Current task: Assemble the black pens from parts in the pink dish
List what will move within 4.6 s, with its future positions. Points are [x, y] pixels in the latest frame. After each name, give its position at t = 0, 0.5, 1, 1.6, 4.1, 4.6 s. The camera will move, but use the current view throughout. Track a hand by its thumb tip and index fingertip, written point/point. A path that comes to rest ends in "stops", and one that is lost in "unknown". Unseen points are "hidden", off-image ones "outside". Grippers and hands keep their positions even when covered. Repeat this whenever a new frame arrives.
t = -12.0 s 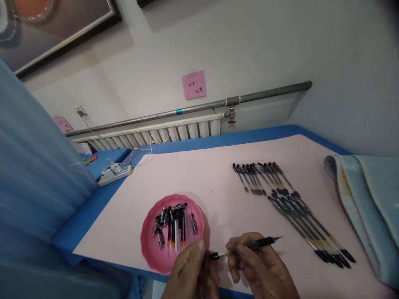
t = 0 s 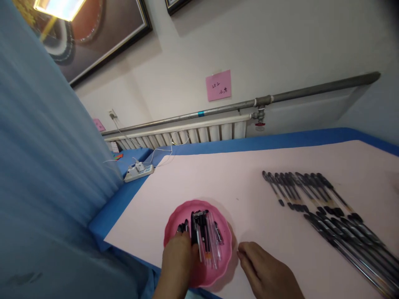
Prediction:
black gel pen: hidden hidden [209, 232] [214, 242] [245, 253] [266, 251]
left hand: [192, 243]/[192, 242] [185, 237]/[189, 247] [209, 237]/[209, 240] [223, 249]/[215, 261] [198, 231]/[203, 222] [176, 232]/[176, 231]
right hand: [243, 251]/[238, 258] [244, 252]/[239, 259] [245, 253]/[238, 259] [244, 254]/[236, 257] [248, 269]/[243, 278] [263, 243]/[257, 248]

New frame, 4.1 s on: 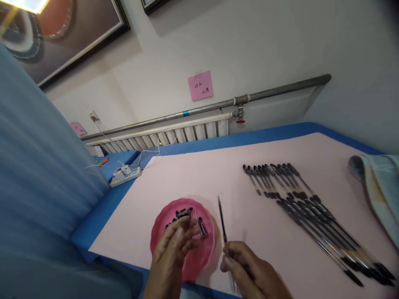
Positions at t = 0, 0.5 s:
black gel pen: [226, 241] [244, 237]
left hand: [181, 226]/[187, 218] [162, 231]/[163, 230]
right hand: [227, 255]/[224, 264] [241, 230]/[237, 235]

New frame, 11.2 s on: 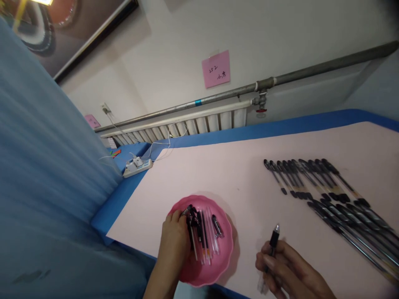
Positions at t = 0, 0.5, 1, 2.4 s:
black gel pen: hidden hidden [273, 256] [293, 270]
left hand: [186, 222]/[189, 216] [189, 221]/[195, 222] [197, 224]/[199, 223] [249, 259]/[246, 291]

